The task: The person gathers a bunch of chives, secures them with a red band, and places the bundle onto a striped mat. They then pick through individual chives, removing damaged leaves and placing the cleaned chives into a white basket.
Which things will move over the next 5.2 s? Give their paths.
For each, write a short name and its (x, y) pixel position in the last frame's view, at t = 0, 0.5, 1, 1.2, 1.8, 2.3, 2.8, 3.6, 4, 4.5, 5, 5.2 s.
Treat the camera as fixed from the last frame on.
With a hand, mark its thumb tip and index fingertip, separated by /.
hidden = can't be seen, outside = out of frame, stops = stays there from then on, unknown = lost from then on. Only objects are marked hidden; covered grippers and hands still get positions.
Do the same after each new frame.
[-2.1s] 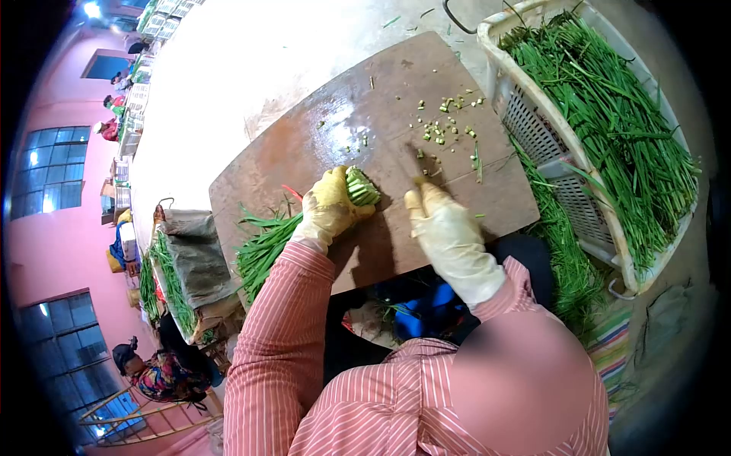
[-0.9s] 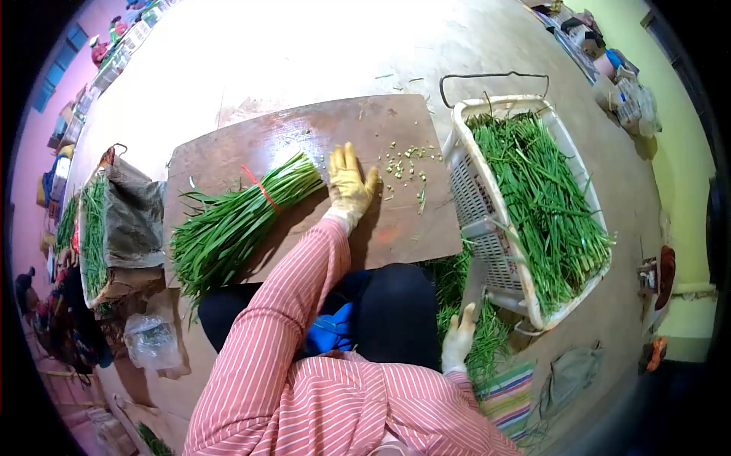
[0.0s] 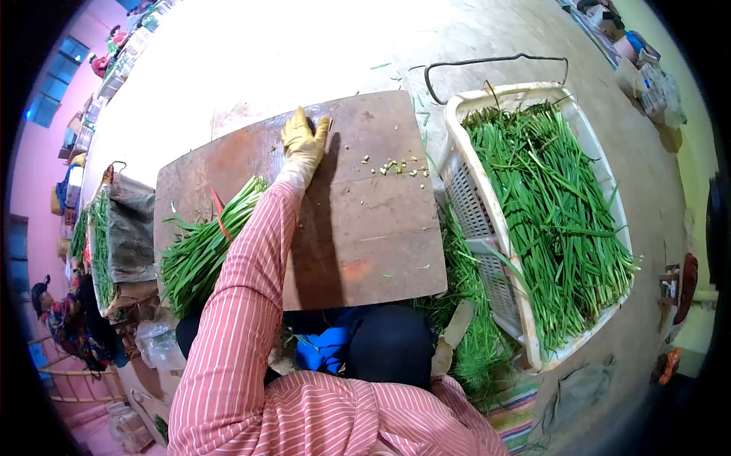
left hand: (325, 118)/(299, 106) (438, 203)/(441, 178) (324, 275)/(337, 262) (287, 320)/(304, 311) (277, 329)/(295, 319) (285, 323)/(301, 316) (281, 324)/(297, 317) (242, 359)/(249, 337) (247, 413)/(263, 403) (124, 247)/(168, 216) (162, 285)/(185, 277) (223, 339)/(246, 330)
right hand: (435, 341)/(443, 333) (430, 340)/(433, 341) (456, 333)/(452, 325) (410, 300)/(420, 274) (248, 211)/(245, 202) (259, 207)/(261, 195) (353, 161)/(355, 164) (182, 195)/(205, 166) (117, 293)/(119, 245) (157, 336)/(171, 327) (146, 323)/(150, 313) (158, 295)/(164, 263)

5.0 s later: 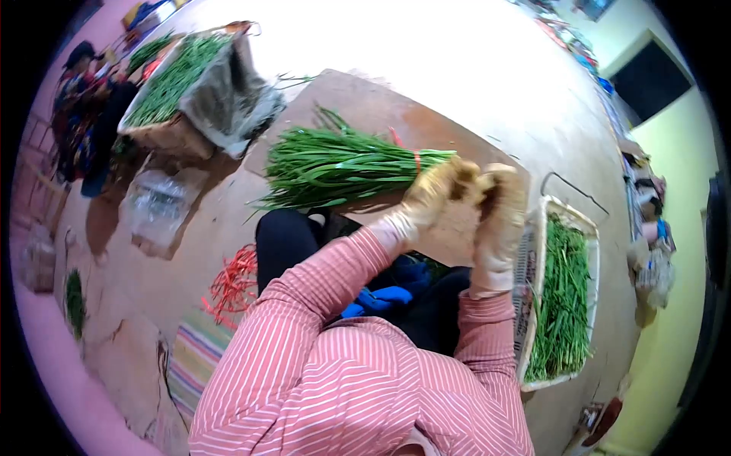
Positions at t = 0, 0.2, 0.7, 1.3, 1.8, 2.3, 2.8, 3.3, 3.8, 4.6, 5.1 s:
chive bundle tied with a red band: (360, 166) (360, 166) (360, 166) (375, 174) (408, 176) (424, 156) (413, 178) (410, 186) (410, 190) (433, 184) (432, 187)
left hand: (459, 161)/(478, 174) (483, 225)/(483, 231) (409, 216)/(415, 232) (359, 205)/(388, 205) (378, 153)/(407, 156) (395, 174)/(420, 189) (404, 188)/(419, 198) (412, 197)/(418, 199) (397, 191)/(420, 201) (424, 216)/(429, 200) (420, 210)/(429, 203)
right hand: (508, 178)/(493, 174) (512, 173)/(493, 158) (427, 186)/(429, 131) (419, 210)/(416, 206) (423, 242)/(429, 209) (434, 211)/(419, 204) (424, 223)/(409, 218) (438, 224)/(453, 208) (414, 210)/(411, 203) (423, 247)/(447, 219) (457, 227)/(472, 206)

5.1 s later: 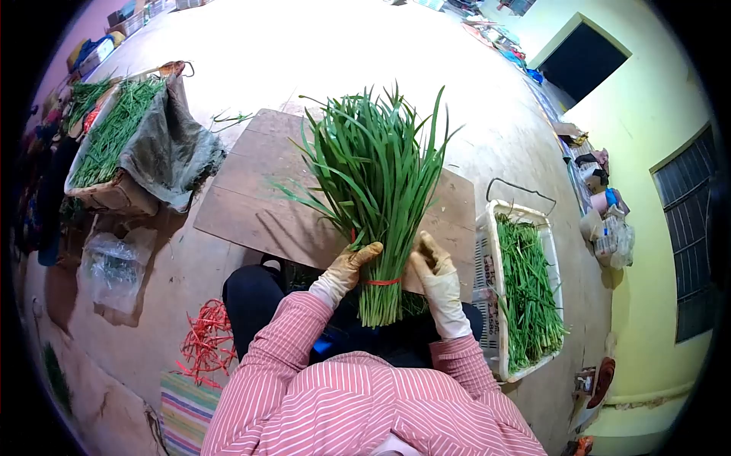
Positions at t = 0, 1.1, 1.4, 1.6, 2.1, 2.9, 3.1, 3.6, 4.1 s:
chive bundle tied with a red band: (383, 222) (381, 226) (384, 229) (382, 228) (383, 230) (391, 222) (415, 194) (360, 221) (384, 225)
left hand: (375, 249)/(382, 238) (387, 259)/(389, 248) (387, 261)/(388, 253) (385, 260)/(385, 249) (383, 261)/(383, 250) (363, 222)/(406, 223) (377, 208)/(413, 207) (354, 231)/(372, 225) (367, 246)/(384, 243)
right hand: (414, 259)/(425, 235) (399, 188)/(402, 167) (396, 190)/(402, 177) (404, 189)/(408, 179) (491, 155)/(499, 128) (403, 290)/(385, 268) (415, 288)/(414, 247) (386, 280)/(418, 237) (382, 291)/(384, 264)

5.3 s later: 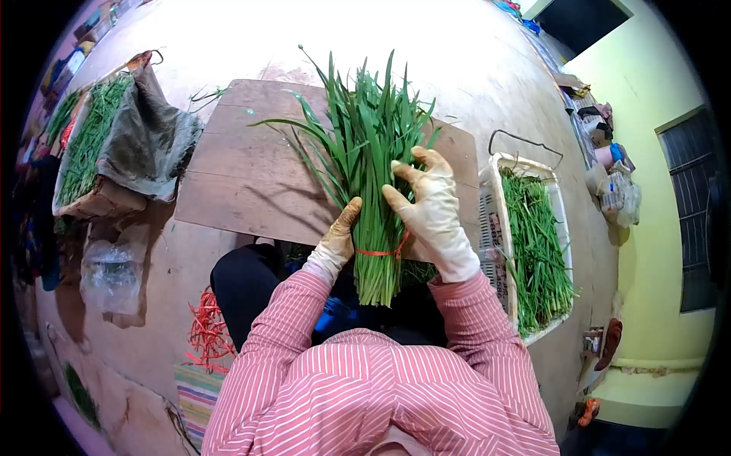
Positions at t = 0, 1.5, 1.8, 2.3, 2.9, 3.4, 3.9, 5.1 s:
chive stalk with a flower bud: (314, 65) hidden hidden hidden (318, 64) (317, 62) (316, 60) (337, 70)
left hand: (354, 201)/(375, 195) (347, 198)/(371, 192) (352, 208)/(375, 197) (366, 212)/(378, 201) (379, 219)/(378, 202) (380, 224)/(378, 204) (352, 196)/(372, 193) (365, 205)/(371, 204)
right hand: (393, 188)/(402, 164) (385, 196)/(387, 187) (384, 192)/(387, 187) (395, 200)/(389, 188) (405, 213)/(404, 197) (414, 159)/(406, 156) (371, 185)/(414, 157) (365, 119)/(392, 77)

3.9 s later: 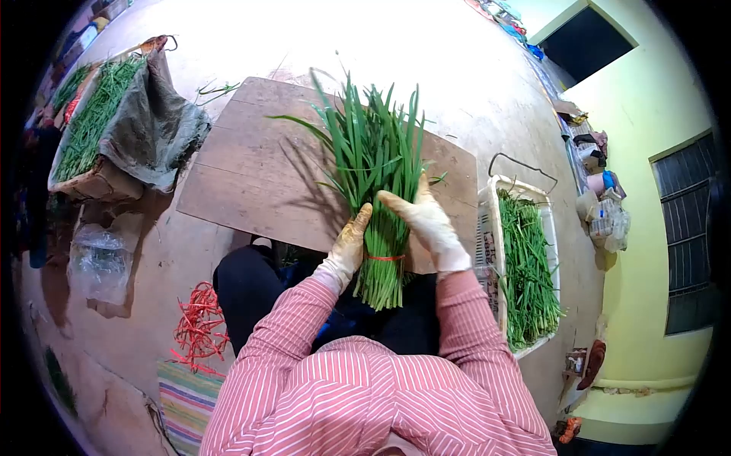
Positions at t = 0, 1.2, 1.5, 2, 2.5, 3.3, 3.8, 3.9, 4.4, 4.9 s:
chive bundle tied with a red band: (383, 205) (384, 208) (384, 209) (386, 211) (384, 202) (365, 208) (349, 170) (356, 177) (401, 230) (383, 219)
chive stalk with a flower bud: (343, 68) (359, 81) (361, 89) (379, 160) (345, 211) hidden hidden hidden hidden hidden
left hand: (364, 204)/(381, 204) (374, 215)/(378, 214) (378, 215)/(379, 219) (376, 218)/(380, 213) (381, 209)/(384, 206) (354, 201)/(357, 198) (326, 175)/(328, 171) (338, 183)/(338, 178) (375, 237)/(385, 231) (362, 225)/(378, 222)
right hand: (386, 196)/(425, 173) (388, 132)/(417, 95) (363, 121)/(373, 119) (376, 178)/(379, 166) (373, 215)/(371, 196) (519, 415)/(514, 415) (514, 408)/(524, 406) (513, 377)/(522, 373) (437, 246)/(428, 233) (394, 231)/(416, 194)

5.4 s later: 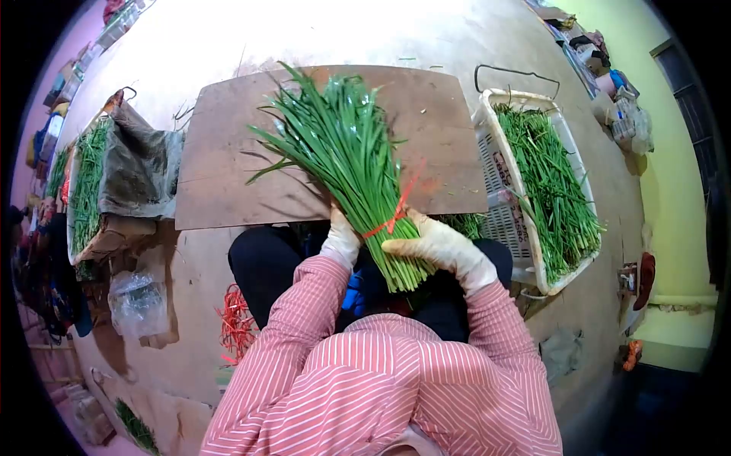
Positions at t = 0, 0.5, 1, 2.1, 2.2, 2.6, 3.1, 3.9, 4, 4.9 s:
chive bundle tied with a red band: (360, 182) (417, 183) (596, 382) outside (414, 451) (414, 429) (402, 423) (405, 421) (402, 419) (409, 423)
left hand: (338, 185)/(365, 174) (384, 176)/(408, 173) (617, 280)/(596, 278) (546, 177)/(523, 184) (544, 183)/(522, 190) (532, 164)/(506, 172) (522, 166)/(494, 172) (510, 156)/(483, 165) (504, 156)/(478, 167) (490, 160)/(469, 173)
right hand: (389, 246)/(392, 211) (395, 287)/(452, 231) (575, 398)/(577, 379) (441, 448)/(433, 452) (422, 426)/(415, 434) (423, 421)/(413, 414) (418, 412)/(404, 408) (405, 400)/(401, 398) (401, 397)/(395, 398) (404, 393)/(402, 395)

